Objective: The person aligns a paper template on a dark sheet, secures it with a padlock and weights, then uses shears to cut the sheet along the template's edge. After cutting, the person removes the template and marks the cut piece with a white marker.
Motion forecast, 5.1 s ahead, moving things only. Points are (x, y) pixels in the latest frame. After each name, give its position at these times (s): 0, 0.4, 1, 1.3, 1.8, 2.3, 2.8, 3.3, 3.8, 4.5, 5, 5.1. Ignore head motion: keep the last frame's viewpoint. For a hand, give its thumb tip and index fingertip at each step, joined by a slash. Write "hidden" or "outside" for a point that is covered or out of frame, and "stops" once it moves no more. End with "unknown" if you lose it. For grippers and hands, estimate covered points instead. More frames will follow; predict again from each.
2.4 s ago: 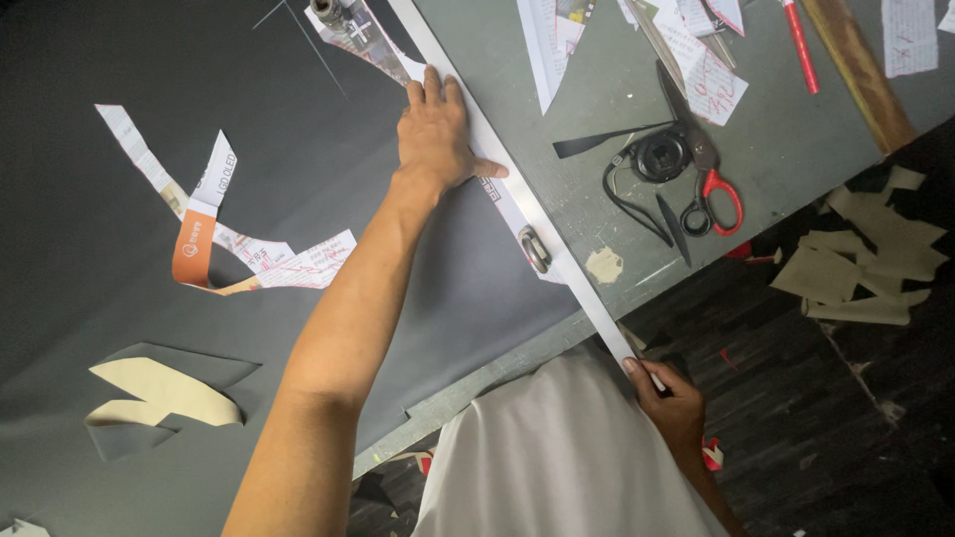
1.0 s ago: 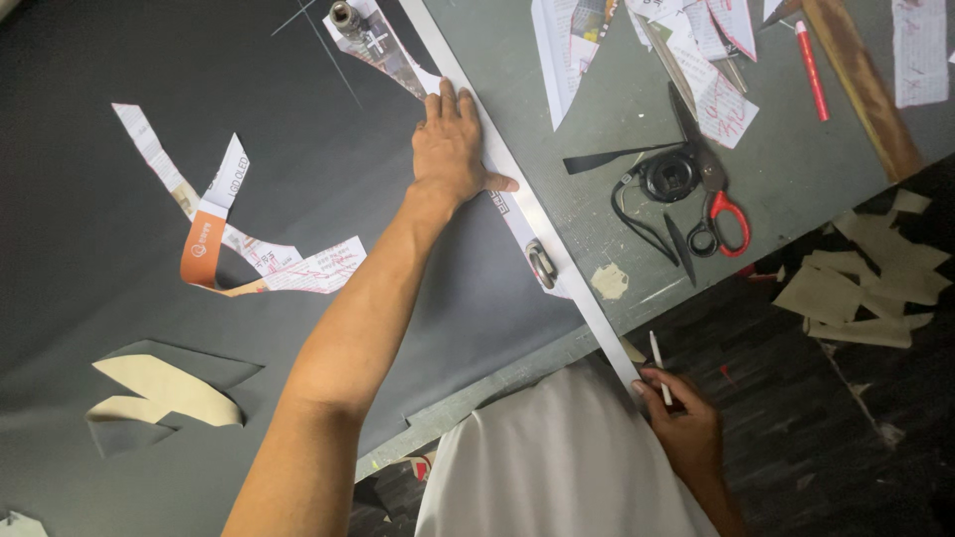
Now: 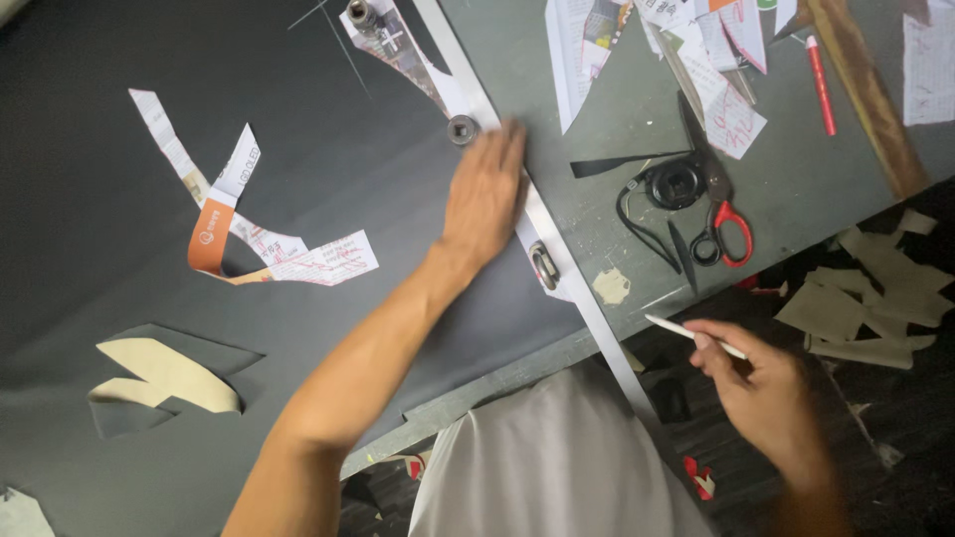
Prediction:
white marker pencil: (695, 336) (619, 315) (614, 305) (614, 307) (613, 307) (621, 304) (598, 255) (573, 209) (555, 173) (587, 249) (607, 275) (609, 274)
left hand: (524, 186)/(515, 124) (550, 236)/(525, 183) (552, 241)/(523, 173) stops
right hand: (701, 342)/(691, 319) (614, 350)/(615, 320) (607, 351)/(612, 319) (604, 353)/(610, 320) (604, 352)/(610, 319) (618, 334)/(618, 309) (613, 269)/(605, 247) (600, 221)/(584, 202) (586, 189)/(565, 170) (619, 263)/(598, 243) (638, 285)/(611, 261) (642, 289)/(614, 262)

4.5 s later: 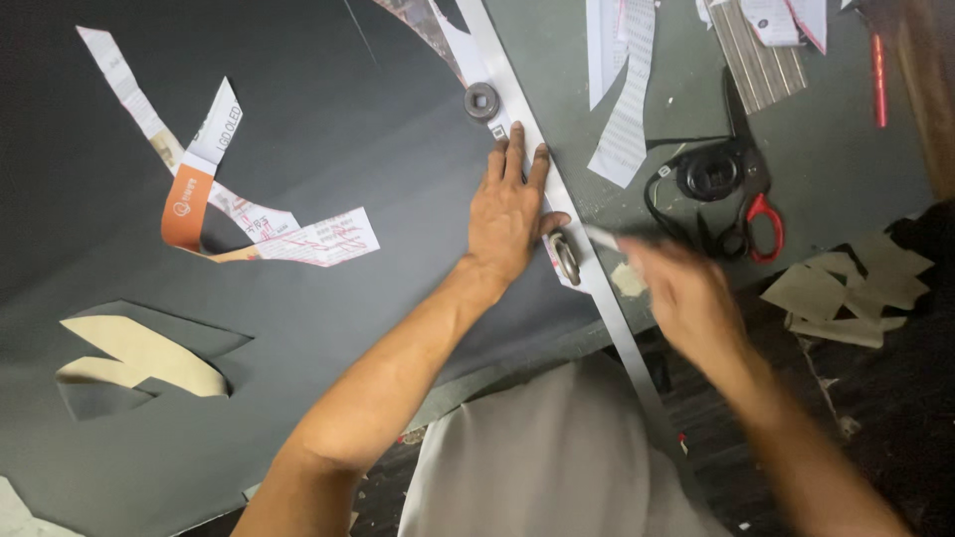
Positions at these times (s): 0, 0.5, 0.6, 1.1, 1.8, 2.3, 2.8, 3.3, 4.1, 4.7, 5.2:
long metal ruler: (560, 198) (562, 199) (565, 199) (562, 199) (668, 196) (646, 203) stops
white marker pencil: (615, 245) (635, 276) (636, 274) (684, 372) (746, 336) (816, 201) (806, 175) stops
red and black handled shears: (752, 169) (752, 169) (752, 169) (752, 169) (752, 169) (752, 169) (752, 169) (752, 169) (752, 169) (774, 188) (783, 197)
left hand: (564, 227)/(543, 147) (567, 228)/(546, 150) (566, 229)/(546, 151) (569, 226)/(550, 147) (536, 295)/(539, 269) (556, 312)/(547, 285) (582, 297)/(542, 220) (584, 300)/(546, 206) (585, 300)/(545, 206) (590, 304)/(553, 207) (588, 289)/(562, 214)
right hand: (644, 258)/(622, 233) (661, 282)/(635, 254) (664, 285)/(637, 255) (698, 399)/(691, 371) (730, 337)/(747, 322) (822, 200)/(860, 169) (655, 290)/(662, 243) (577, 289)/(569, 234) (574, 283)/(563, 225) (759, 254)/(777, 227) (789, 263)/(819, 196)

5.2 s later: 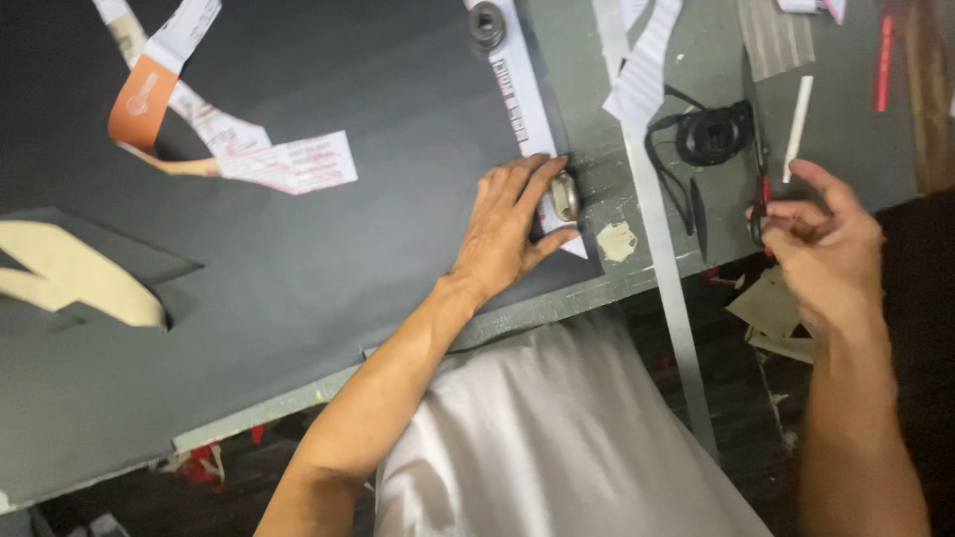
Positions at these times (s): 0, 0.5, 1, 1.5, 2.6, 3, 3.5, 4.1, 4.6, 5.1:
yellow padlock: (564, 197) (564, 207) (560, 216) (560, 219) stops
red and black handled shears: (761, 167) (647, 346) (627, 335) (619, 304) (613, 294) (614, 295) (614, 291) (611, 284) (607, 271) (601, 259)
left hand: (575, 240)/(561, 156) (566, 235)/(561, 169) (559, 239)/(561, 178) (562, 250)/(557, 185) stops
right hand: (759, 230)/(794, 169) (644, 402)/(643, 380) (631, 392)/(632, 371) (609, 369)/(611, 342) (594, 357)/(608, 335) (596, 355)/(610, 334) (597, 354)/(611, 336) (594, 346)/(608, 330) (589, 333)/(604, 318) (581, 320)/(597, 302)

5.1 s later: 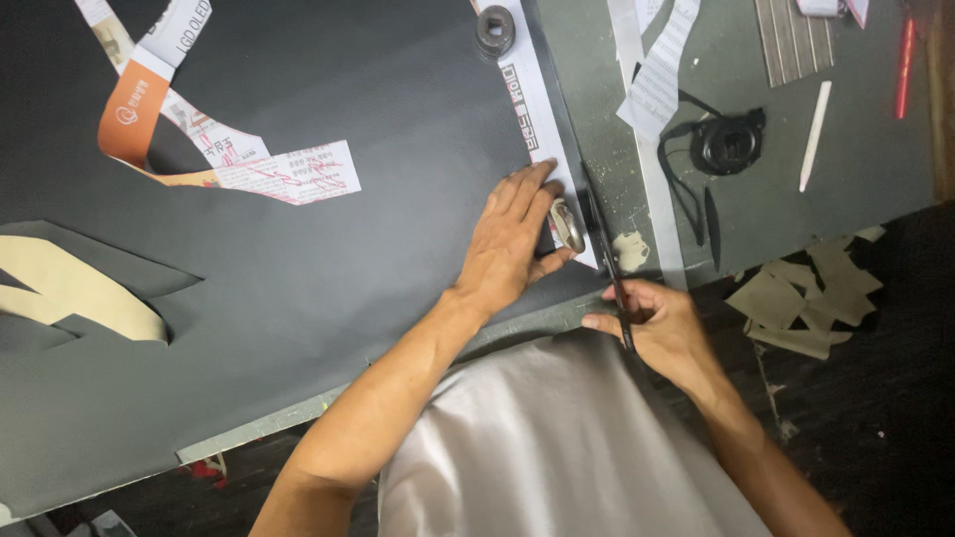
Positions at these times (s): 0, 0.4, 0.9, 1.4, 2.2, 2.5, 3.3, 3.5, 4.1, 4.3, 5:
red and black handled shears: (609, 260) (607, 251) (603, 239) (597, 219) (590, 200) (590, 191) (589, 183) stops
right hand: (590, 322)/(606, 303) (586, 312)/(601, 296) (584, 303)/(596, 289) (578, 284)/(590, 271) (573, 265)/(587, 251) (574, 256)/(585, 244) (573, 254)/(583, 241) (575, 255)/(585, 241) (579, 253)/(586, 235) stops

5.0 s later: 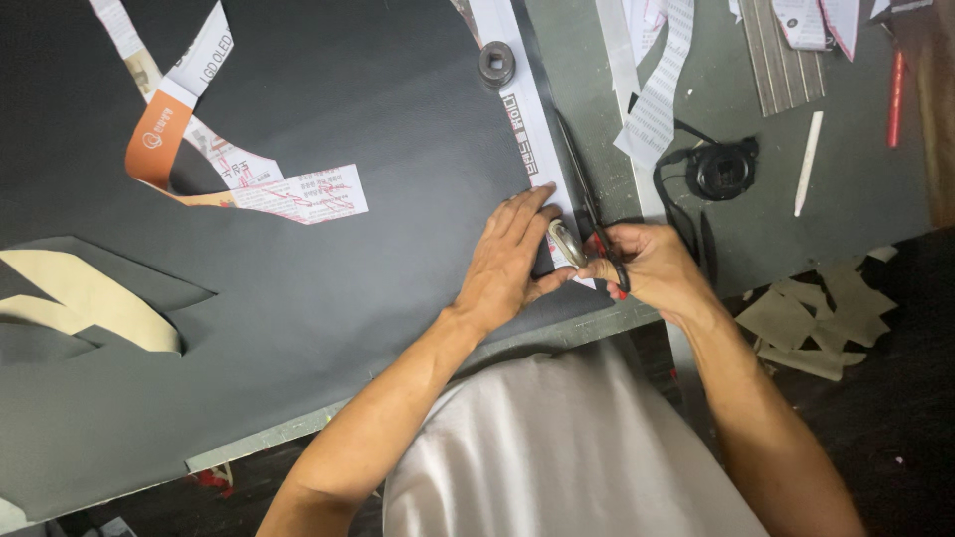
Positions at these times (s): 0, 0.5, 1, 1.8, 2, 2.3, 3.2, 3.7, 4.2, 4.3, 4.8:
yellow padlock: (566, 243) (571, 235) (573, 238) (568, 241) (570, 244) (567, 241) (548, 254) (548, 254) (552, 251) stops
red and black handled shears: (589, 203) (602, 198) (651, 166) (588, 204) (588, 204) (588, 202) (583, 199) (581, 197) (628, 128) (621, 112) (604, 158)
right hand: (579, 271)/(584, 254) (589, 260)/(592, 249) (623, 227)/(638, 202) (580, 266)/(590, 258) (582, 267)/(588, 253) (585, 267)/(590, 254) (569, 259)/(578, 249) (564, 255)/(575, 246) (586, 190)/(613, 180) (584, 169)/(620, 162) (604, 216)/(621, 189)

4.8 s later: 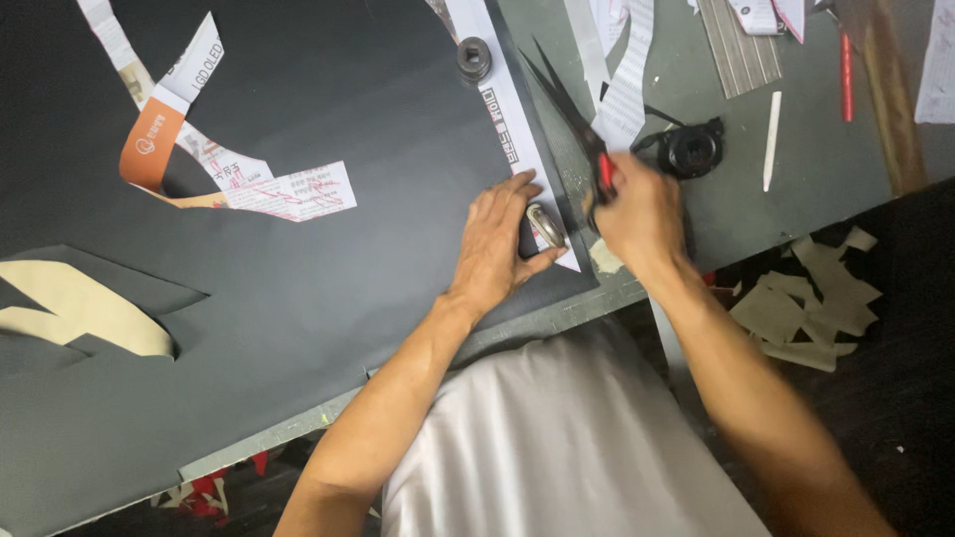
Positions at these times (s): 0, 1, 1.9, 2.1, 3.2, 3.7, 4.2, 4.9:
yellow padlock: (545, 227) (578, 208) (595, 223) (583, 235) (561, 220) (567, 197) (553, 212) (537, 202)
red and black handled shears: (586, 139) (638, 151) (773, 233) (860, 170) (540, 234) (550, 181) (533, 197) (513, 208)
left hand: (559, 257)/(539, 192) (567, 249)/(542, 197) (592, 236)/(563, 182) (663, 269)/(656, 230) (515, 213)/(508, 169) (532, 238)/(505, 164) (539, 244)/(508, 163) (538, 242)/(501, 152)
right hand: (590, 196)/(604, 169) (605, 205)/(632, 178) (706, 282)/(764, 253) (759, 225)/(805, 219) (562, 255)/(549, 196) (564, 219)/(558, 150) (552, 232)/(539, 166) (543, 231)/(521, 168)

